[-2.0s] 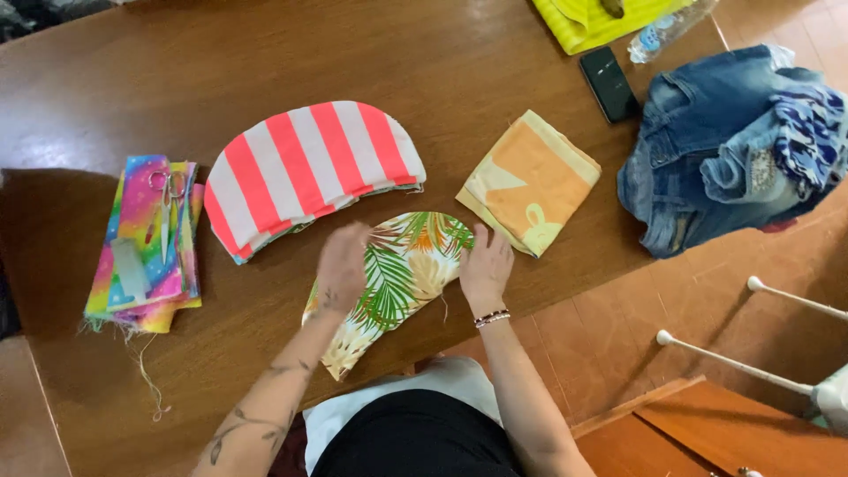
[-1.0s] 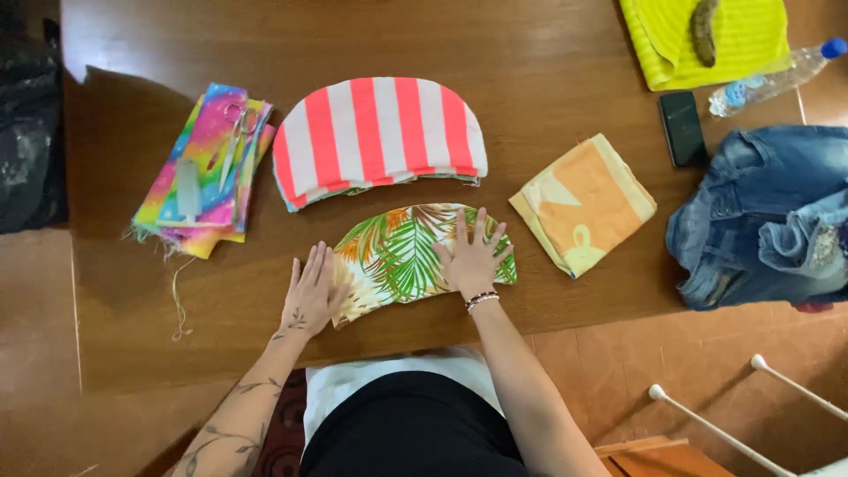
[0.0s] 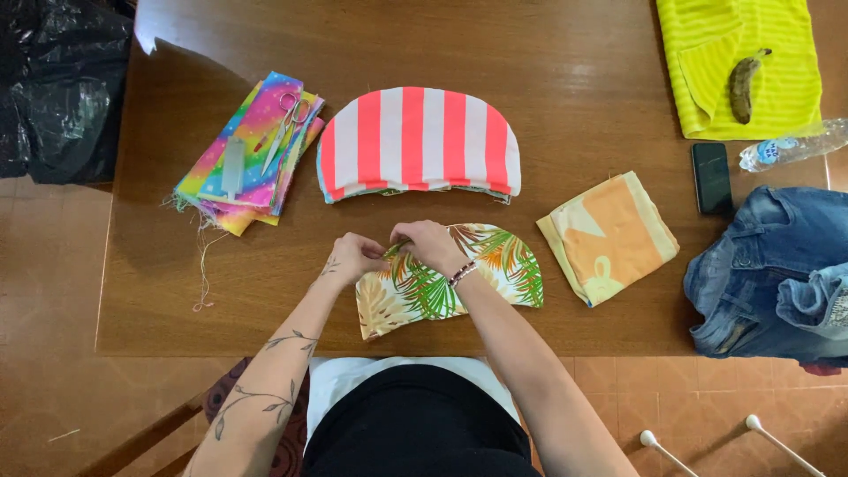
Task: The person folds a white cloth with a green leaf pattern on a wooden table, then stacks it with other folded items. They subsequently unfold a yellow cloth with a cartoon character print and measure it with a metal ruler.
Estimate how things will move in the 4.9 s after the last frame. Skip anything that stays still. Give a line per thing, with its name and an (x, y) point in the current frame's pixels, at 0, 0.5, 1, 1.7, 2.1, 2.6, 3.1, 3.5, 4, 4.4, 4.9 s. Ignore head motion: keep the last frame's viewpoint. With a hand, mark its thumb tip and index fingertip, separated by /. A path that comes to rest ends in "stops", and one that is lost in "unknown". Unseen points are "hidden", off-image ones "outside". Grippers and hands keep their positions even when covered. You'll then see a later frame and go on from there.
white cloth with green leaf pattern: (447, 274) (446, 274) (436, 281) (436, 277) (439, 275) (442, 278) (439, 280) (438, 280) (436, 280) (436, 279) (423, 269)
left hand: (387, 267)/(385, 252) (387, 274)/(388, 263) (381, 270)/(372, 254) (360, 256)/(357, 247) (361, 300)/(354, 291) (372, 298)/(356, 290) (357, 304)/(355, 280) (356, 301)/(342, 293) (360, 312)/(355, 309) (363, 318)/(346, 315) (333, 277)/(325, 271)
right hand: (399, 252)/(396, 244) (408, 255)/(402, 241) (437, 258)/(436, 241) (443, 256)/(447, 241) (445, 255)/(450, 240) (445, 259)/(450, 240) (444, 258)/(449, 241) (443, 259)/(448, 242) (443, 258)/(448, 241) (444, 258)/(448, 242) (443, 254)/(452, 237)

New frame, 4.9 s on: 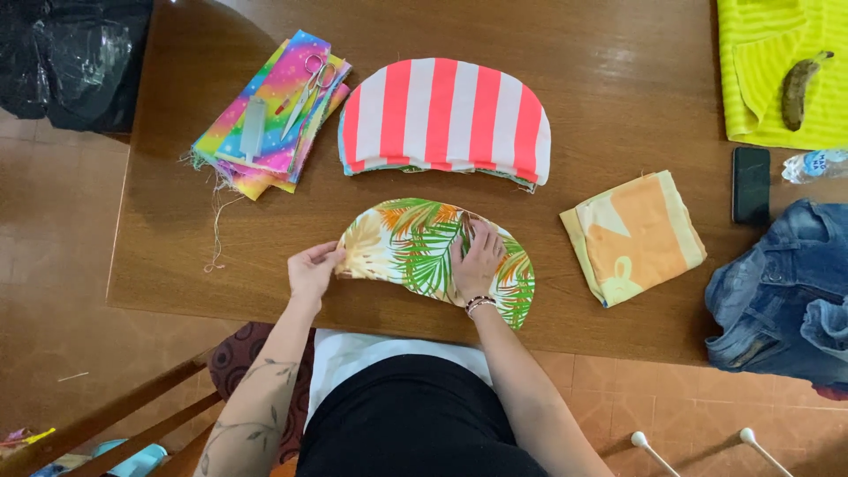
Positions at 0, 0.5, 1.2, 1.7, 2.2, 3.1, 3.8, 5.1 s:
white cloth with green leaf pattern: (437, 252) (441, 251) (446, 247) (440, 220) (444, 125) (423, 240) (431, 233) (424, 243)
pink and white striped cloth: (444, 115) (444, 115) (444, 115) (444, 115) (429, 170) (427, 201) (434, 209) (436, 206)
stack of curved cloth pieces with zebra print: hidden hidden hidden hidden (479, 53) (447, 154) stops
left hand: (346, 251)/(338, 244) (398, 239)/(403, 218) (401, 235)/(362, 193) (343, 198)/(340, 200) (357, 112)/(350, 116) (346, 227)/(324, 207) (393, 188)/(393, 190) (418, 192)/(400, 186)
right hand: (460, 238)/(471, 221) (409, 252)/(401, 223) (516, 271)/(542, 248) (532, 236)/(537, 236) (527, 119)/(534, 110) (500, 243)/(530, 218) (485, 206)/(481, 213) (448, 212)/(439, 207)

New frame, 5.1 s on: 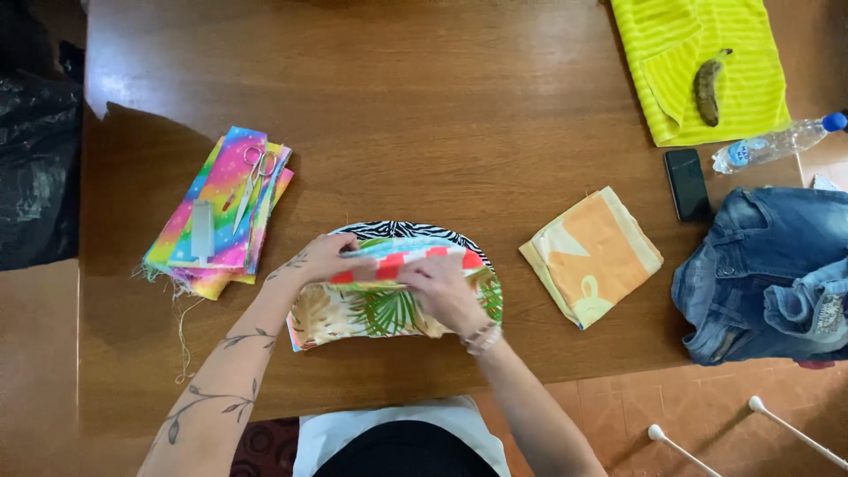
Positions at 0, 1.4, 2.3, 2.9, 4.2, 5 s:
white cloth with green leaf pattern: (390, 311) (386, 276) (397, 250) (402, 237) hidden hidden
pink and white striped cloth: (398, 266) (388, 366) (393, 306) (396, 294) (405, 239) (396, 168)
stack of curved cloth pieces with zebra print: (398, 231) (398, 231) (397, 239) hidden (403, 178) (397, 216)
left hand: (373, 265)/(356, 260) (379, 349)/(396, 326) (335, 310)/(309, 282) (332, 285)/(296, 262) (337, 233)/(319, 230) (391, 218)/(387, 183)
right hand: (406, 281)/(396, 278) (456, 278)/(402, 285) (453, 300)/(482, 270) (461, 293)/(495, 272) (481, 238)/(502, 229) (419, 218)/(443, 180)

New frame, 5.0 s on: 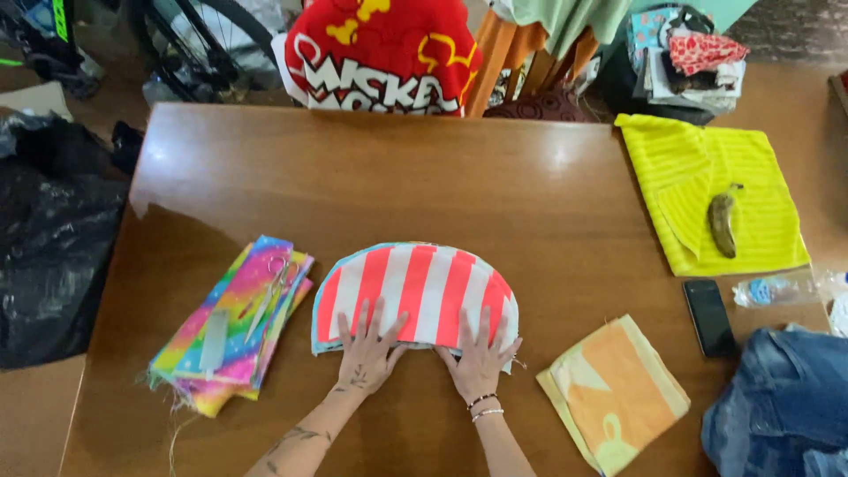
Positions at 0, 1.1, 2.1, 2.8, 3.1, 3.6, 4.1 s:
pink and white striped cloth: (416, 295) (288, 179) (297, 186) stops
stack of curved cloth pieces with zebra print: (413, 346) (305, 221) (299, 236) stops
yellow and orange cartoon print cloth: (613, 391) hidden (562, 401) (455, 414) (434, 414) (417, 430) (440, 420)
left hand: (407, 345)/(407, 311) (288, 226)/(284, 198) (494, 419)/(466, 383) (345, 434)/(332, 427) (386, 432)/(377, 411) (492, 401)/(483, 392) (478, 350)/(483, 342)
right hand: (435, 344)/(462, 308) (421, 309)/(441, 285) (528, 434)/(520, 439) (602, 449)/(556, 429) (530, 387)/(557, 368) (481, 421)/(486, 403) (558, 371)/(560, 367)

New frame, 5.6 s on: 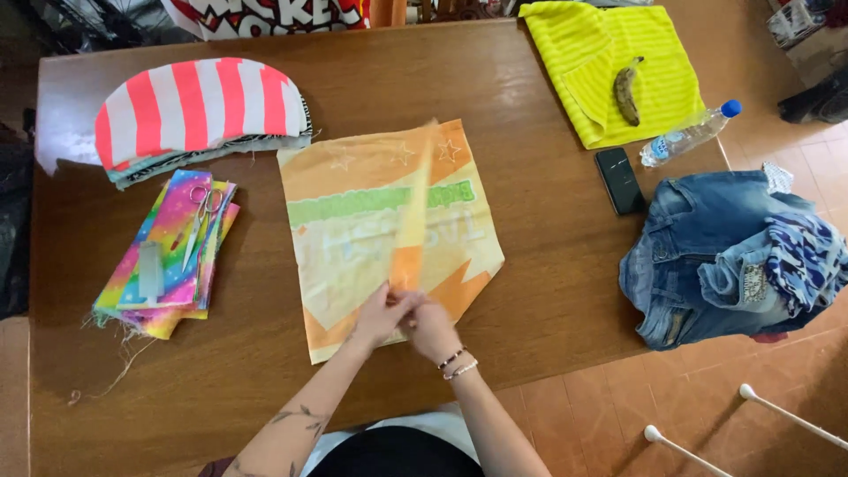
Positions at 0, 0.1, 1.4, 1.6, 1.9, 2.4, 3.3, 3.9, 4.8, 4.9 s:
yellow and orange cartoon print cloth: (391, 236) (391, 234) (316, 159) (344, 226) (368, 271) (366, 300) (360, 304) (369, 293) stops
rainbow fabric pile with scissors: (167, 252) (167, 252) (167, 252) (167, 252) (167, 252) (167, 252) (137, 257) (126, 208) (109, 218) (109, 218)
left hand: (419, 296)/(399, 282) (413, 282)/(397, 276) outside (88, 322)/(98, 326) (190, 386)/(183, 380) (196, 435)/(187, 429) (155, 304)/(118, 300) (100, 231)/(73, 220) outside outside
right hand: (406, 314)/(410, 304) (384, 322)/(384, 311) (620, 131)/(631, 108) (580, 244)/(584, 225) (561, 283)/(577, 274) (581, 313)/(591, 309) (387, 321)/(386, 306) (359, 312)/(362, 295) (344, 388)/(330, 349) (350, 373)/(342, 335)

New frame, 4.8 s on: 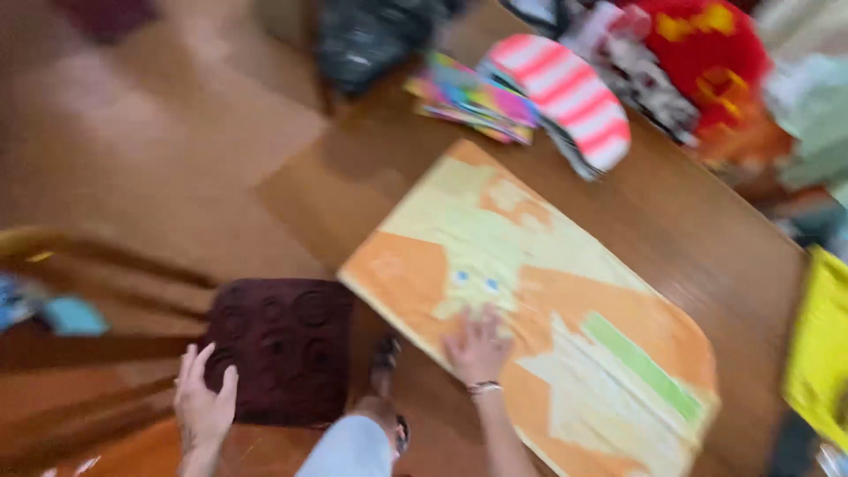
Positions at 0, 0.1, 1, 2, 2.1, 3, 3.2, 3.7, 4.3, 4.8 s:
wooden chair with maroon cushion: (225, 347) (225, 347) (77, 267) hidden hidden hidden hidden hidden hidden outside
left hand: (231, 370)/(213, 345) (139, 422)/(91, 407) (7, 351)/(38, 281) outside outside outside outside outside outside outside
right hand: (446, 338)/(467, 305) (458, 334)/(476, 307) outside outside outside outside outside outside unknown

